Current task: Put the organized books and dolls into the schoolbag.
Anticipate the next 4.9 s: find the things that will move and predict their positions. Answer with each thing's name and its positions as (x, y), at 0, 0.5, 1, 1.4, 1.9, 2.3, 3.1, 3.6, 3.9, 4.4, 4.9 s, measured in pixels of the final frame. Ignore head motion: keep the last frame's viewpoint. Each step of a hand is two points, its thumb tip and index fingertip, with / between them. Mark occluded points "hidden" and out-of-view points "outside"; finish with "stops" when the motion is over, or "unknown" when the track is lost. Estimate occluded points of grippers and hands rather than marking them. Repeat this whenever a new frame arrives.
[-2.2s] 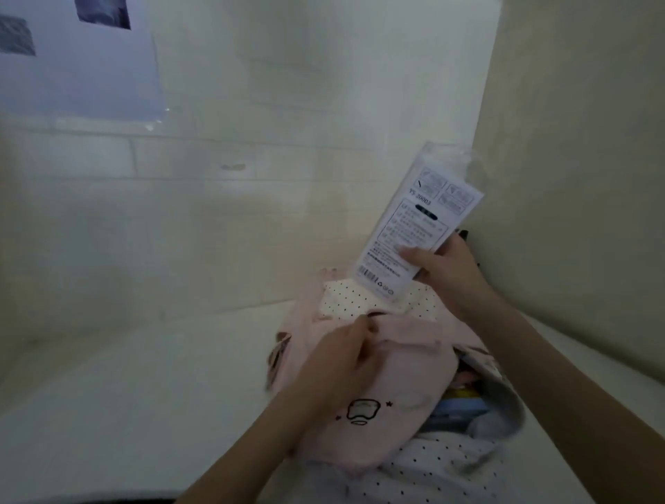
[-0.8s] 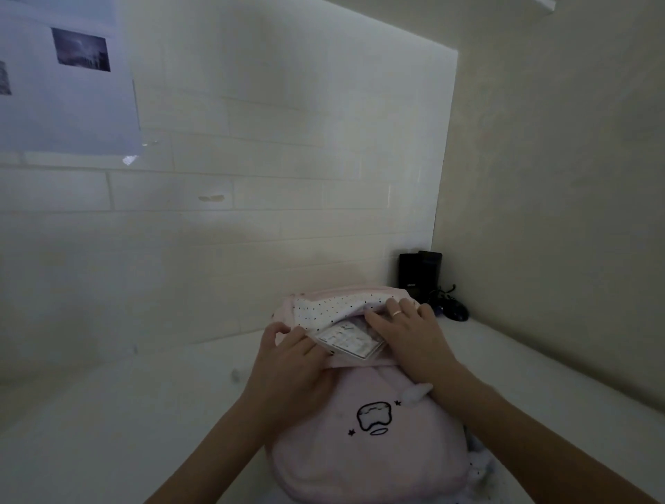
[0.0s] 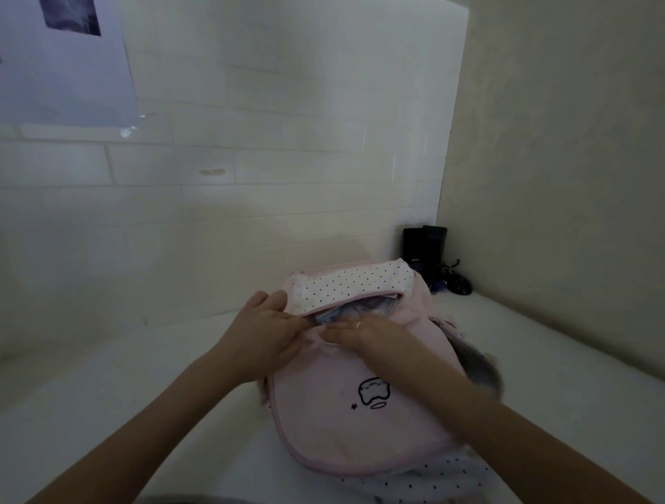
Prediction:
pink polka-dot backpack: (372, 382) (375, 381) (374, 378) (376, 371) (380, 369) (381, 369) (375, 367) (375, 367) stops
clear stationery packet with white label: (359, 310) (354, 303) (354, 301) (336, 301) (331, 289) (349, 287) (314, 290) (310, 295) (324, 293) (348, 291) (305, 286)
left hand: (302, 339)/(301, 337) (306, 324)/(317, 314) (332, 296)/(316, 291) (315, 291)/(301, 302) (316, 282)/(295, 289) (324, 285)/(306, 296) (300, 283)/(286, 287) (294, 291)/(280, 294) (296, 282)/(282, 279) (290, 289)/(288, 308) (289, 271)/(278, 280)
right hand: (349, 344)/(325, 337) (354, 313)/(331, 292) (350, 312)/(335, 295) (345, 305)/(338, 295) (354, 289)/(349, 285) (341, 313)/(325, 293) (338, 297)/(330, 290) (336, 297)/(330, 294) (329, 302)/(324, 301) (319, 306)/(314, 301) (315, 285)/(315, 285)

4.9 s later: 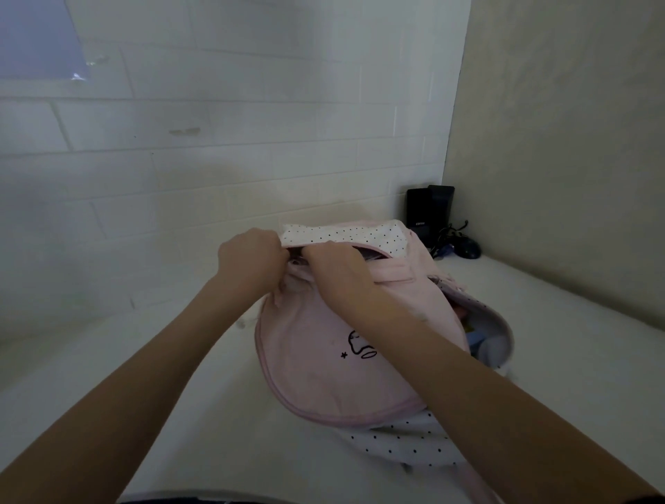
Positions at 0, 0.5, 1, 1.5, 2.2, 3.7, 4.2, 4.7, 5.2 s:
pink polka-dot backpack: (374, 343) (387, 342) stops
clear stationery packet with white label: (299, 258) (322, 269) (332, 281) (334, 283) (343, 253) (385, 269) (394, 262) (397, 267) (400, 264)
left hand: (280, 242)/(269, 252) (295, 249)/(282, 259) (299, 259)/(283, 265) (297, 266)/(281, 279) (288, 271)/(276, 273) (319, 270)/(332, 256) (308, 270)/(328, 266) (295, 262)/(309, 265) (294, 280)/(313, 281)
right hand: (310, 257)/(311, 256) (338, 284)/(328, 279) (339, 271)/(335, 273) (369, 295)/(346, 276) (377, 252)/(361, 246) (429, 268)/(402, 257) (388, 283)/(361, 258) (402, 277)/(369, 267) (400, 270)/(373, 258)

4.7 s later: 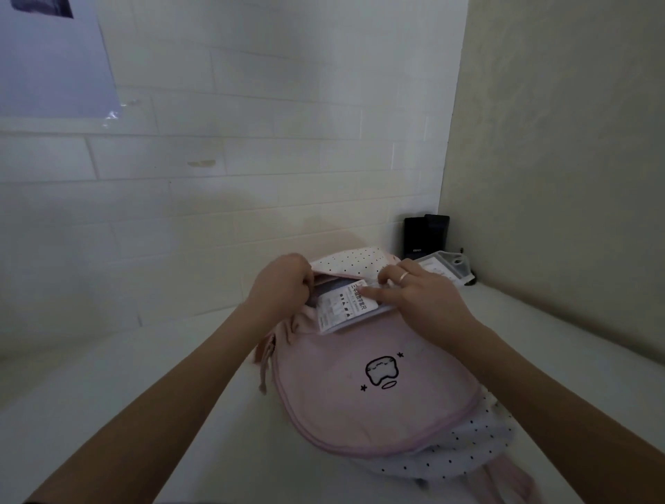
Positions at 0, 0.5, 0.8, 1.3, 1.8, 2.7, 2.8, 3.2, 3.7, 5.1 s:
clear stationery packet with white label: (391, 291) (394, 288) (386, 285) (397, 293) (381, 304) (415, 290) (420, 292) (417, 298) (416, 302) hidden
left hand: (296, 284)/(309, 287) (295, 302)/(313, 303) (323, 283)/(330, 262) (342, 296)/(359, 254) (378, 319)/(367, 270) (396, 290)/(397, 273) (392, 289)/(395, 271) (386, 287)/(392, 281) (388, 287)/(390, 282) (432, 285)/(426, 291)
right hand: (396, 301)/(365, 291) (394, 294)/(369, 282) (377, 309)/(365, 293) (344, 298)/(341, 283) (390, 266)/(406, 262) (436, 294)/(441, 306) (436, 297)/(441, 310) (444, 284)/(449, 295) (454, 290)/(448, 283) (438, 288)/(460, 308)

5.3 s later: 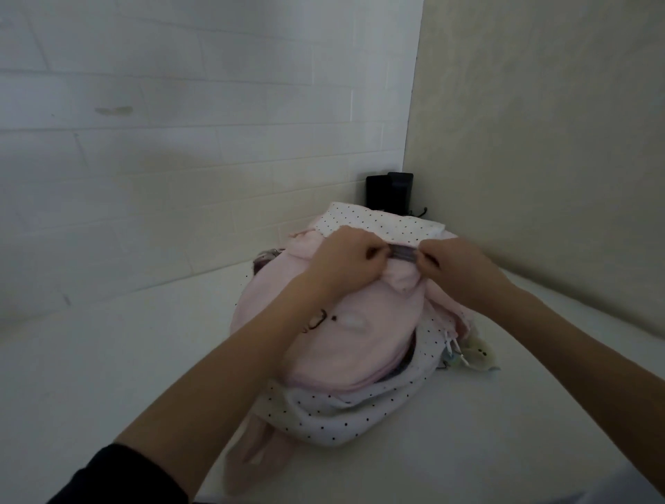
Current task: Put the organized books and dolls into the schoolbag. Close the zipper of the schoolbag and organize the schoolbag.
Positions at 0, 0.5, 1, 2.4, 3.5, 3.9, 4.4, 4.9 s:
pink polka-dot backpack: (349, 320) (360, 320) (369, 327) (367, 325) (355, 305) (355, 301) (337, 303) (331, 306)
left hand: (382, 245)/(376, 262) (325, 263)/(313, 261) (312, 274)/(321, 243) (275, 296)/(266, 293) (235, 335)/(253, 304) (263, 317)/(270, 306) (240, 310)/(243, 298) (393, 332)/(380, 315)
right hand: (415, 252)/(433, 269) (387, 244)/(357, 211) (341, 228)/(340, 242) (308, 337)/(298, 291) (260, 319)/(276, 349) (274, 335)/(302, 353) (340, 353)/(379, 367) (374, 278)/(396, 317)

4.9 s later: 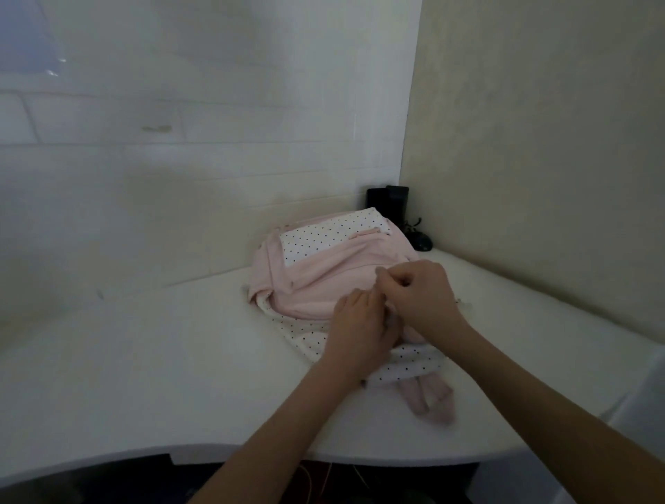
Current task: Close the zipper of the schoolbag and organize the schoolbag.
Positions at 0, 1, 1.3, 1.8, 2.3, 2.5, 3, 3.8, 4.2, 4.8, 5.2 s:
pink polka-dot backpack: (345, 291) (357, 290) (355, 292) (352, 288) (355, 292) (351, 292) (354, 294) (335, 296) (337, 298) (334, 304) (341, 301)
left hand: (398, 311)/(386, 301) (335, 271)/(324, 280) (336, 281)/(337, 295) (321, 262)/(317, 275) (329, 271)/(321, 277) (327, 310)/(330, 304) (326, 304)/(331, 304) (377, 325)/(369, 305) (419, 308)/(392, 318) (398, 328)/(367, 338) (347, 341)/(312, 321)
right hand: (381, 268)/(400, 298) (371, 271)/(385, 294) (376, 259)/(397, 282) (367, 261)/(358, 262) (390, 277)/(387, 300) (374, 313)/(367, 316) (357, 286)/(378, 319) (421, 270)/(413, 289) (425, 267)/(436, 278) (412, 274)/(412, 265) (381, 339)/(391, 342)

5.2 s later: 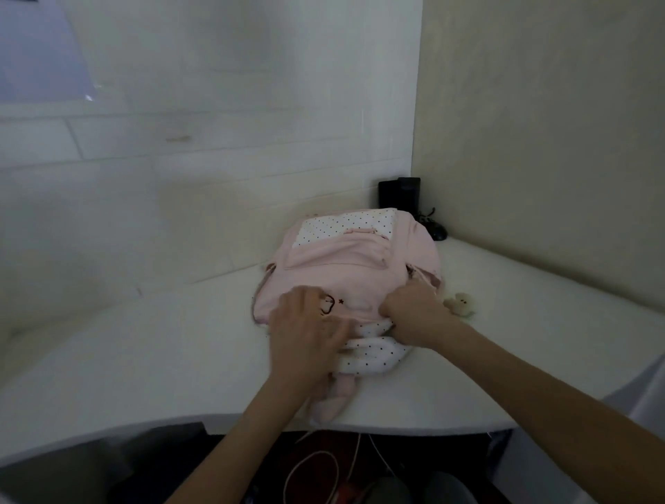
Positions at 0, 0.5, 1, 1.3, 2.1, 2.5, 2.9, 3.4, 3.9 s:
pink polka-dot backpack: (349, 287) (366, 318) (359, 274) (343, 212) (333, 238) (343, 237) (455, 193) (583, 229) (580, 224)
left hand: (354, 322)/(322, 306) (271, 305)/(269, 328) (276, 158)/(280, 157) (369, 63)/(391, 48) (301, 248)/(285, 225) (269, 202)/(265, 234) (368, 140)/(371, 173) (546, 184)/(508, 170) (540, 245)/(523, 220)
right hand: (390, 323)/(398, 324) (277, 375)/(266, 365) (333, 253)/(339, 212) (380, 173)/(438, 145) (355, 213)/(375, 201) (392, 204)/(395, 230) (537, 157)/(529, 189) (640, 205)/outside (556, 222)/(559, 195)

